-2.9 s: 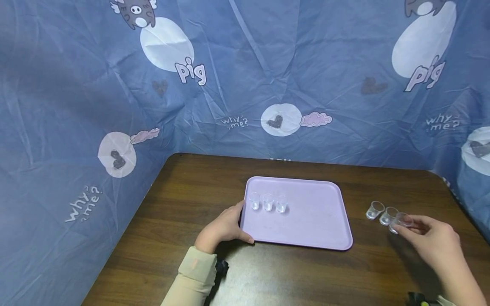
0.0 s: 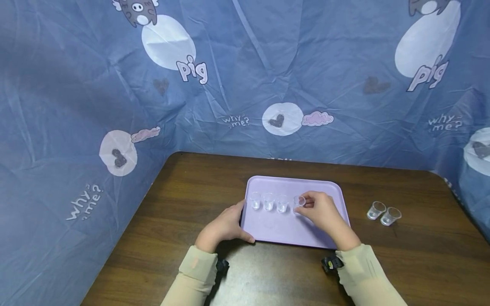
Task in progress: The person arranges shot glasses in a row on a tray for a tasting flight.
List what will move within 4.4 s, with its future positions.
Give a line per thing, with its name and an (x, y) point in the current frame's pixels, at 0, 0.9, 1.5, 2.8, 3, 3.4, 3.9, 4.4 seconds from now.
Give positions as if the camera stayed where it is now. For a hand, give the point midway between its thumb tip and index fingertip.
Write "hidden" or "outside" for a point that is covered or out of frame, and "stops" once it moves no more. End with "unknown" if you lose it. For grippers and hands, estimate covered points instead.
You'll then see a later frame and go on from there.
right hand: (293, 203) (292, 203) (297, 203) (335, 198) (340, 197) (350, 196) (359, 197) (371, 199)

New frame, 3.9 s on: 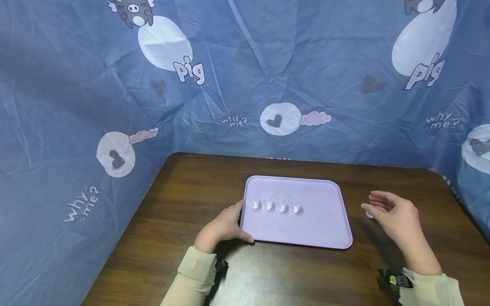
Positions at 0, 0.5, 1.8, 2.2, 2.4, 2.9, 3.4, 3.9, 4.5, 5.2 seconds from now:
clear shot glass: (390, 215) (390, 215) (389, 214) (388, 214) (388, 214) (389, 215) (393, 210) (392, 206) (376, 202) (343, 203)
right hand: (358, 196) (370, 198) (382, 209) (380, 211) (380, 211) (380, 211) (382, 206) (381, 202) (366, 199) (335, 200)

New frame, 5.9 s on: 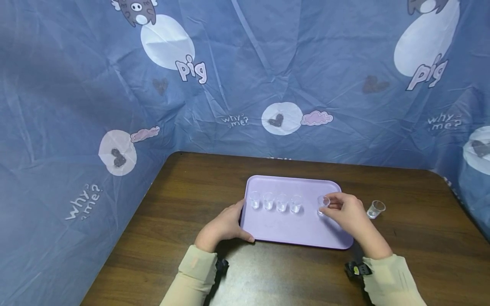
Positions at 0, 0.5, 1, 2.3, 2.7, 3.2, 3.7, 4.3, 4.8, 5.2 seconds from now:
clear shot glass: (322, 206) (315, 206) (312, 206) stops
right hand: (316, 202) (308, 202) (306, 203) (327, 198) (342, 195) (360, 193) (368, 195) (369, 200) (365, 205) (364, 206)

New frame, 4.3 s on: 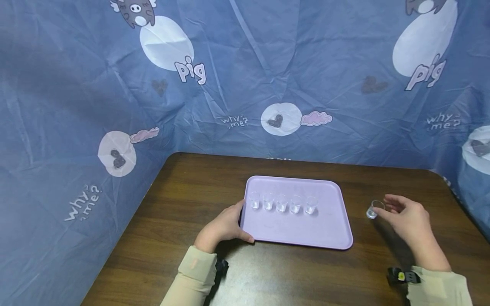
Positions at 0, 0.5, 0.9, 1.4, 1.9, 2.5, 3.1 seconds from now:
clear shot glass: (374, 209) (374, 209) (372, 210) (366, 207) (352, 204) (337, 205) (330, 207)
right hand: (369, 200) (365, 206) (364, 206) (357, 204) (343, 201) (329, 202) (321, 204)

